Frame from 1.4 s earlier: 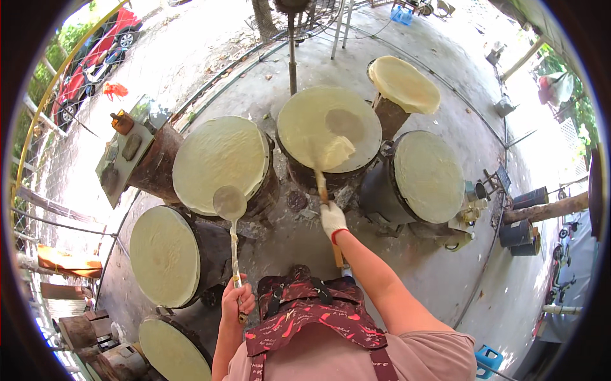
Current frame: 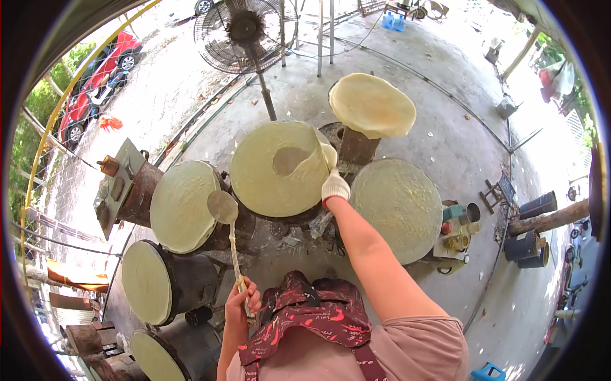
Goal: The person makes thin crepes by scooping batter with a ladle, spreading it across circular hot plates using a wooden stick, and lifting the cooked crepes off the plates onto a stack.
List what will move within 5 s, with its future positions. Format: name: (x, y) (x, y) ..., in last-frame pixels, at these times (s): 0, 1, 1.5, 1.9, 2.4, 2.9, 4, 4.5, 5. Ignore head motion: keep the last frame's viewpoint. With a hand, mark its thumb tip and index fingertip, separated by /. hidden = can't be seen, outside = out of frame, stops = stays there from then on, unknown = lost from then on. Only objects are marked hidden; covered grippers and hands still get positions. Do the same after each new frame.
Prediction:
long-handled metal ladle: (233, 244) (257, 245) (256, 220) (245, 207) (209, 282) (149, 336) (152, 332) (151, 310) (158, 330)
flat wooden spreading stick: (329, 186) (322, 184) (325, 205) (327, 211) (309, 205) (155, 240) (190, 187) (218, 182) (226, 204)
thin round cooked crepe: (146, 282) (146, 282) (146, 282) (146, 282) (146, 282) (146, 282) (169, 227) (181, 211) (183, 210)
left hand: (245, 290)/(246, 280) (263, 281)/(264, 276) (270, 245)/(267, 247) (258, 240)/(259, 238) (223, 298)/(224, 296) (164, 350)/(165, 346) (164, 345)/(163, 340) (161, 325)/(163, 319) (169, 342)/(169, 337)
right hand: (331, 180)/(335, 174) (324, 188)/(322, 183) (330, 210)/(324, 206) (322, 210)/(318, 203) (307, 207)/(305, 205) (159, 248)/(165, 246) (185, 198)/(190, 198) (212, 188)/(221, 185) (212, 197)/(219, 196)

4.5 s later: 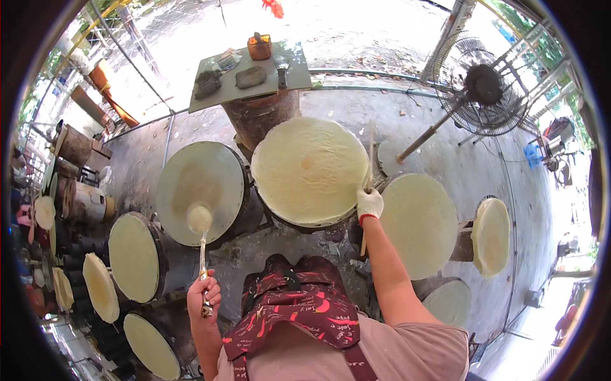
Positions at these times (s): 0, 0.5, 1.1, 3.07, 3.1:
long-handled metal ladle: (203, 252) (188, 269) (190, 278) outside outside
flat wooden spreading stick: (368, 187) (355, 209) (260, 200) (64, 280) (64, 282)
thin round cooked crepe: (309, 170) (310, 170) (307, 170) (85, 297) (85, 299)
left hand: (206, 279)/(211, 272) (193, 292)/(197, 286) (197, 300)/(200, 293) outside outside
right hand: (361, 188)/(366, 190) (351, 193)/(354, 194) (270, 212)/(277, 195) (58, 283)/(57, 280) (56, 282)/(56, 279)

